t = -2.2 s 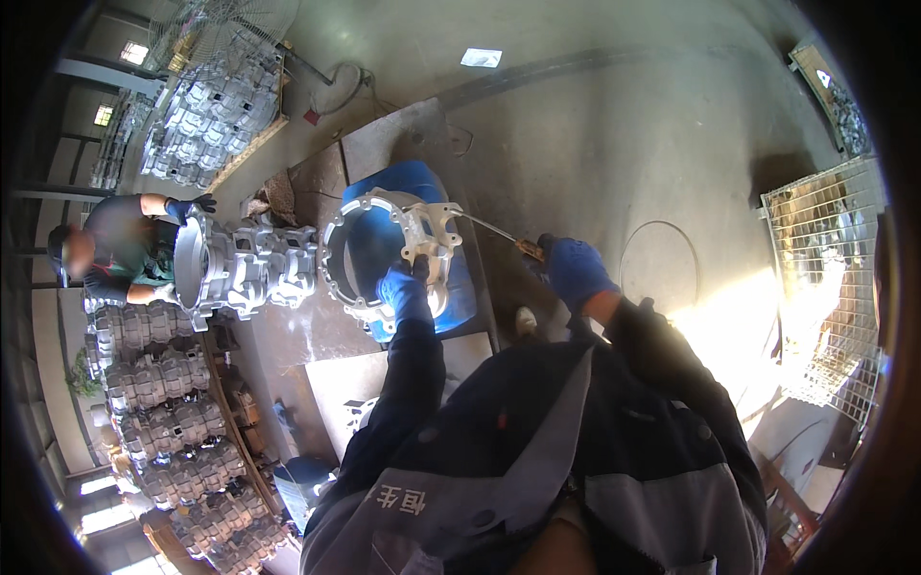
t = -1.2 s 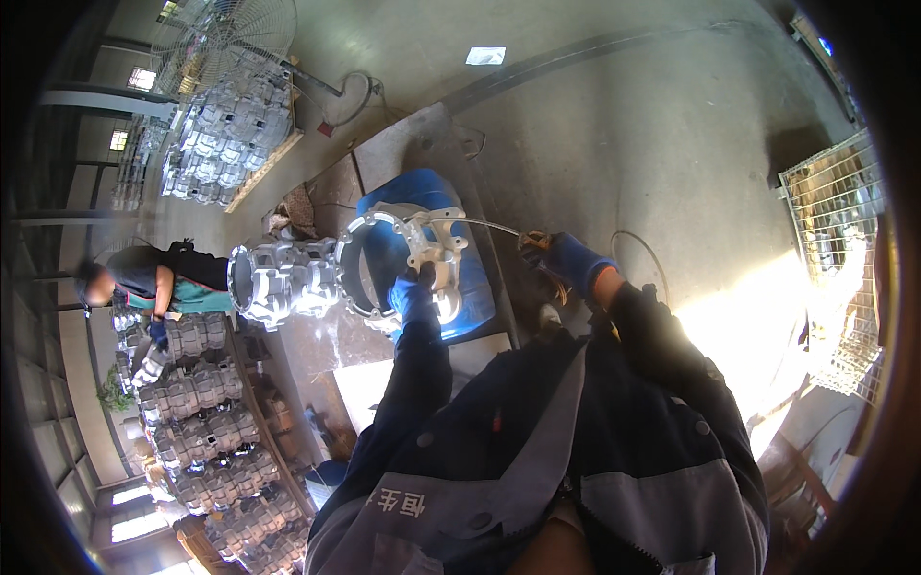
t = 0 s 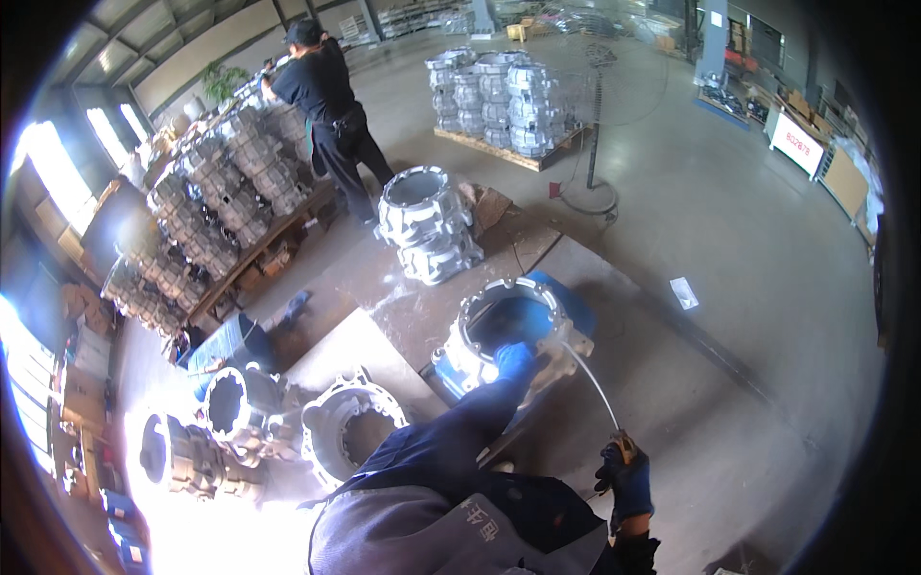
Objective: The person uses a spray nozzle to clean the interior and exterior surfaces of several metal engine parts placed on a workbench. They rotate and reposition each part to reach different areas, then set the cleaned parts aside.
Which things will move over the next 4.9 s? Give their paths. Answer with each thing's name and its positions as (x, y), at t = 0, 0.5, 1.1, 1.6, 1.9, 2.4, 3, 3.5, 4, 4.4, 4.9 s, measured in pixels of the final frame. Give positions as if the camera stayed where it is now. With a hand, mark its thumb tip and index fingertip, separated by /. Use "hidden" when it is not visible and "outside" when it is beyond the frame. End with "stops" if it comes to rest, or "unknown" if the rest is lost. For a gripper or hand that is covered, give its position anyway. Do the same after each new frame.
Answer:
orange air gun with long nozzle: (622, 443) (630, 455) (599, 477) (603, 473) (591, 478) (591, 486) (589, 474) (609, 486) (587, 479) (518, 420) (596, 377)
round aluminum engine housing: (515, 336) (529, 350) (532, 351) (532, 347) (531, 351) (532, 358) (524, 354) (532, 360) (515, 356) (499, 350) (504, 349)
left hand: (549, 358)/(536, 355) (526, 378)/(517, 358) (516, 376)/(505, 360) (532, 356)/(514, 344) (528, 349)/(527, 346) (525, 382)/(513, 368) (522, 377)/(512, 361) (499, 389)/(488, 379) (521, 357)/(520, 351) (389, 367)/(390, 361) (490, 311)/(501, 306)
right hand: (611, 446)/(611, 442) (610, 468)/(609, 459) (582, 493)/(583, 476) (587, 485)/(587, 476) (585, 489)/(590, 473) (574, 499)/(572, 490) (580, 478)/(572, 475) (595, 498)/(591, 489) (580, 492)/(592, 485) (520, 424)/(535, 416) (587, 389)/(593, 383)

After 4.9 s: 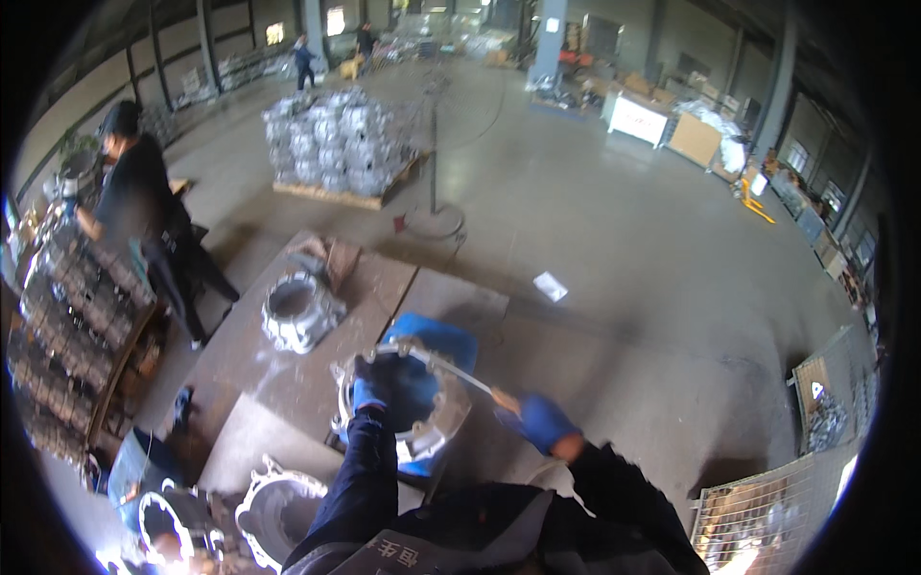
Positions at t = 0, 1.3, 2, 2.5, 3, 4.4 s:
orange air gun with long nozzle: (502, 398) (514, 388) (499, 426) (514, 404) (535, 434) (525, 410)
round aluminum engine housing: (403, 400) (426, 399) (398, 380) (423, 383) (430, 387) (439, 394)
left hand: (374, 364)/(384, 355) (369, 346)/(384, 343) (333, 314)/(338, 309) (387, 323)/(375, 311) (368, 310)/(373, 305) (376, 313)/(380, 305)
right hand: (498, 412)/(502, 404) (510, 404)/(503, 403) (495, 426)/(492, 431) (507, 415)/(504, 416) (536, 452)/(523, 438) (510, 437)/(506, 421)

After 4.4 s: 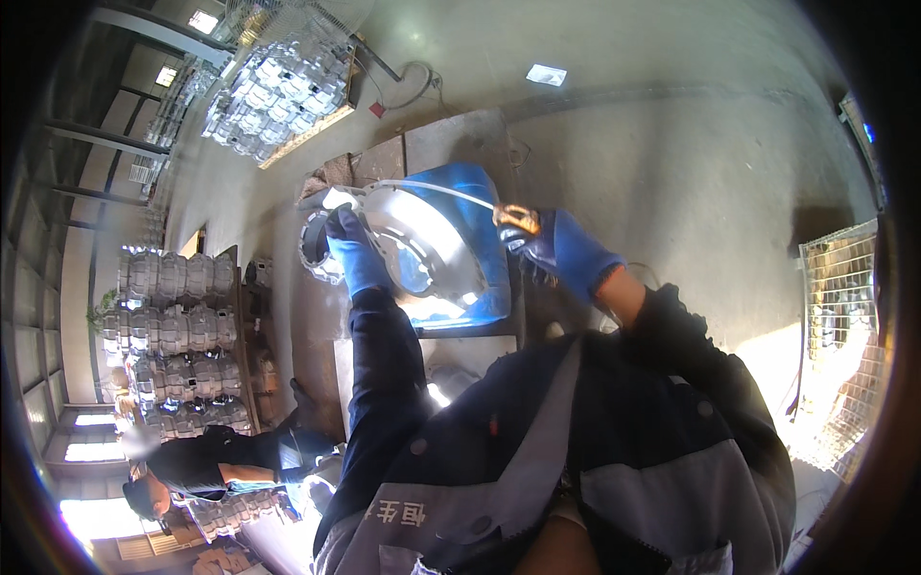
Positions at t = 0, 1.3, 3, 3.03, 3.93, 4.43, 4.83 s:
orange air gun with long nozzle: (512, 217) (484, 203) (488, 180) (480, 186) (469, 188) (469, 188) (485, 196)
right hand: (509, 255)/(500, 238) (473, 223)/(470, 212) (475, 193)/(482, 198) (473, 195)/(483, 203) (462, 197)/(464, 190) (460, 199)/(461, 190) (478, 208)/(483, 211)

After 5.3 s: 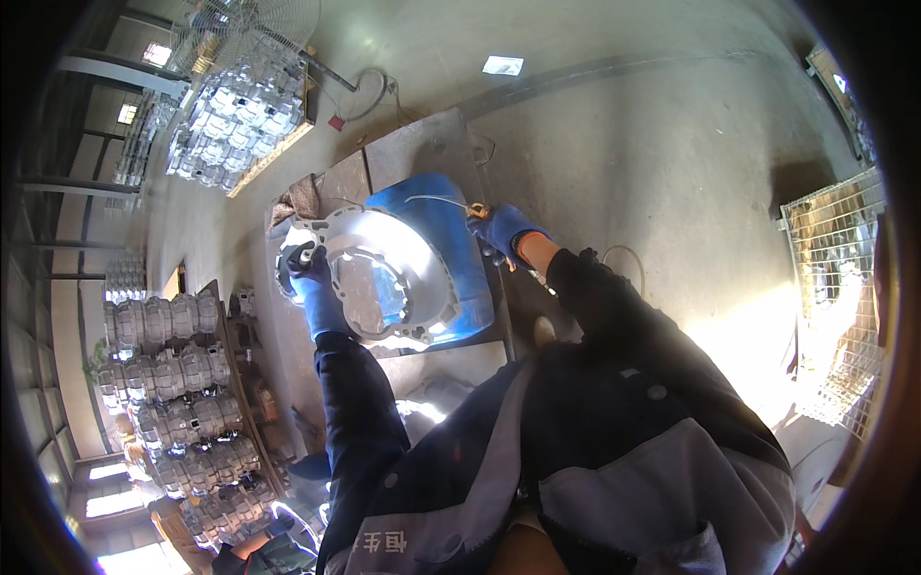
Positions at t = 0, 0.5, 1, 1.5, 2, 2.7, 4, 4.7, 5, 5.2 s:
orange air gun with long nozzle: (476, 211) (471, 221) (477, 218) (506, 243) (552, 301) (559, 315) (521, 285) (487, 282) (463, 263) (478, 215)
left hand: (312, 250)/(299, 246) (318, 247)/(303, 243) (320, 245)/(307, 240) (322, 243)/(309, 237) (319, 239)/(304, 233) (323, 234)/(313, 231) (306, 241)/(316, 239) (307, 241)/(310, 234) (310, 241)/(304, 232) (313, 235)/(313, 227)
right hand: (463, 226)/(477, 243) (462, 233)/(472, 245) (467, 230)/(477, 240) (501, 255)/(518, 266) (552, 318)/(565, 316) (558, 332)/(555, 314) (529, 317)/(522, 293) (492, 305)/(493, 285) (469, 281)/(474, 269) (466, 240)/(461, 231)

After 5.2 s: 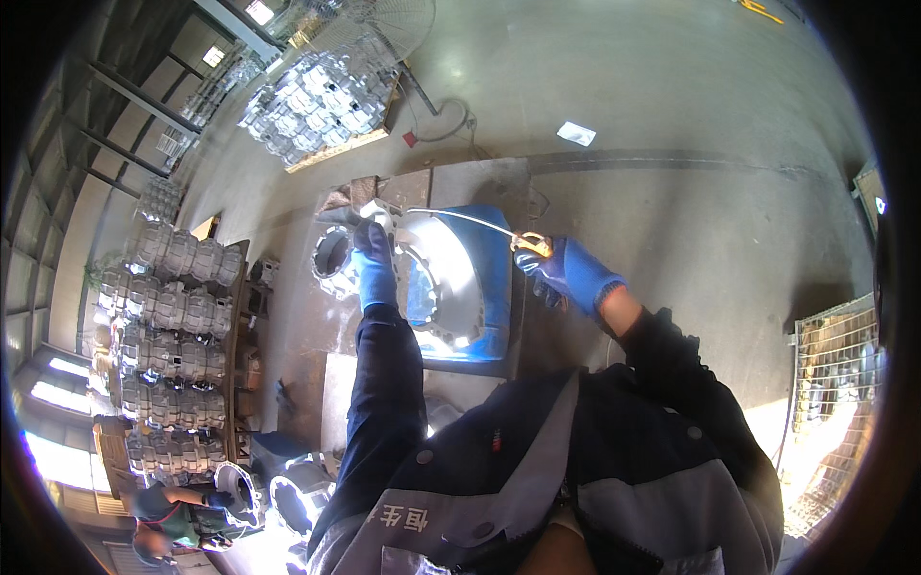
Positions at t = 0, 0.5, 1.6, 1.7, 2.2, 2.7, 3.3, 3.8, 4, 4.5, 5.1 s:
orange air gun with long nozzle: (530, 243) (514, 249) (515, 224) (512, 228) (515, 224) (504, 226) (524, 244) (528, 255) (519, 257) (579, 310) (455, 294)
round aluminum engine housing: (424, 280) (418, 282) (418, 284) (421, 285) (418, 283) (414, 288) (416, 282) (414, 285) (411, 287) (415, 282) (414, 323)
left hand: (371, 224)/(372, 218) (372, 228)/(369, 239) (385, 237)/(369, 232) (389, 237)/(374, 230) (383, 236)/(372, 232) (373, 245)/(363, 236) (379, 240)/(366, 232) (378, 239)/(366, 232) (370, 243)/(358, 236) (372, 240)/(360, 230) (371, 366)/(377, 354)
right hand: (515, 260)/(511, 253) (499, 256)/(496, 259) (502, 233)/(502, 233) (497, 234)/(494, 232) (499, 236)/(499, 226) (492, 235)/(497, 246) (515, 256)/(519, 266) (518, 263)/(523, 279) (511, 264)/(518, 281) (575, 320)/(571, 321) (462, 306)/(468, 289)

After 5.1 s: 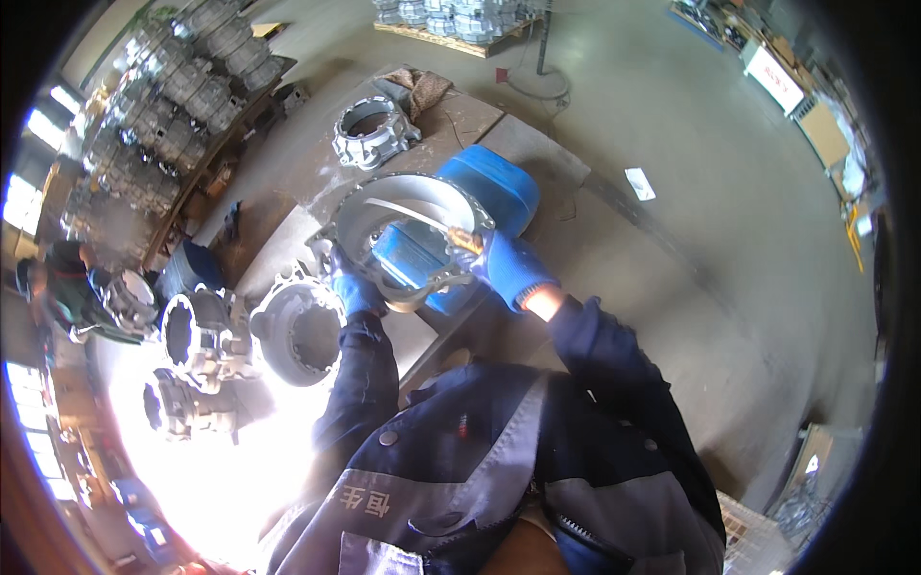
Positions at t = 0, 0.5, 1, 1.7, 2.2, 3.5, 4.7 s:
orange air gun with long nozzle: (462, 239) (601, 311) (524, 240) (651, 300) (625, 296) (643, 229) (626, 268)
round aluminum engine housing: (406, 237) (428, 238) (444, 211) (442, 213) (421, 152) (353, 108) (353, 108)
round aluminum engine housing: (302, 329) (302, 329) (302, 329) (302, 329) (302, 329) (302, 329) (339, 178)
left hand: (338, 247)/(349, 240) (379, 280)/(398, 268) (421, 270)/(409, 273) (455, 273)/(445, 272) (399, 158)/(391, 156) (370, 152)/(349, 145) (323, 192)/(326, 179)
right hand: (461, 255)/(476, 243) (591, 330)/(588, 316) (517, 253)/(527, 253) (642, 309)/(634, 303) (614, 303)/(615, 307) (616, 229)/(614, 231) (618, 274)/(614, 271)

